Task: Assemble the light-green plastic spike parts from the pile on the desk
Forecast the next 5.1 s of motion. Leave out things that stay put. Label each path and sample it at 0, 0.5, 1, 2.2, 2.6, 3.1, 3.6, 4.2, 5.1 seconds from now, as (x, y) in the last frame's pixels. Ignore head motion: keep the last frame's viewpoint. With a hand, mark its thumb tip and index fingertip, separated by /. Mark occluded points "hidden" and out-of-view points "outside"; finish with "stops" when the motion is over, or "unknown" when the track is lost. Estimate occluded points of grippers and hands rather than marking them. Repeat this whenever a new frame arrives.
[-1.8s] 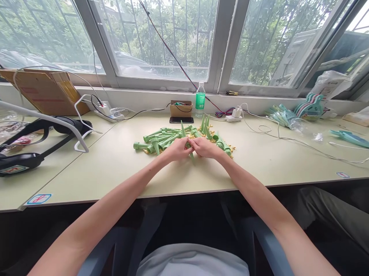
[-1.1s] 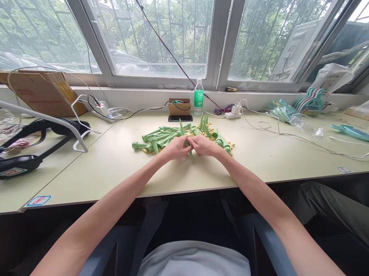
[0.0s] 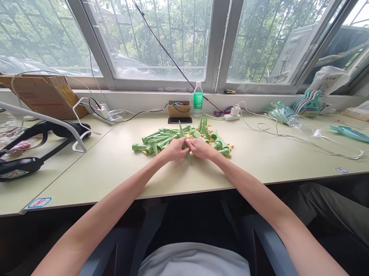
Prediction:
light-green plastic spike: (187, 152) (187, 148) (187, 144) (187, 142) (188, 141) (188, 136) (186, 132) (189, 134) (190, 135)
left hand: (189, 150)/(185, 149) (191, 145)/(188, 145) (193, 138)/(187, 140) (192, 137)/(186, 140) (191, 138)/(187, 141) (189, 133)/(186, 129) (183, 124)/(185, 146) (188, 129)/(189, 147) (190, 133)/(188, 143)
right hand: (184, 141)/(190, 151) (184, 137)/(190, 147) (187, 130)/(194, 143) (189, 131)/(196, 142) (189, 131)/(197, 141) (190, 126)/(197, 139) stops

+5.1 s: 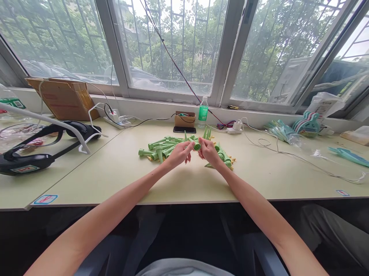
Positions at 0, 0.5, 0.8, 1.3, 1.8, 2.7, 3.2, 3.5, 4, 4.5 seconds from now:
left hand: (196, 143)/(194, 152) (199, 144)/(192, 151) (199, 144)/(192, 151) (201, 161)/(196, 155) (200, 149)/(199, 151) (199, 148)/(196, 149) (198, 147)/(194, 147) (198, 144)/(195, 145) stops

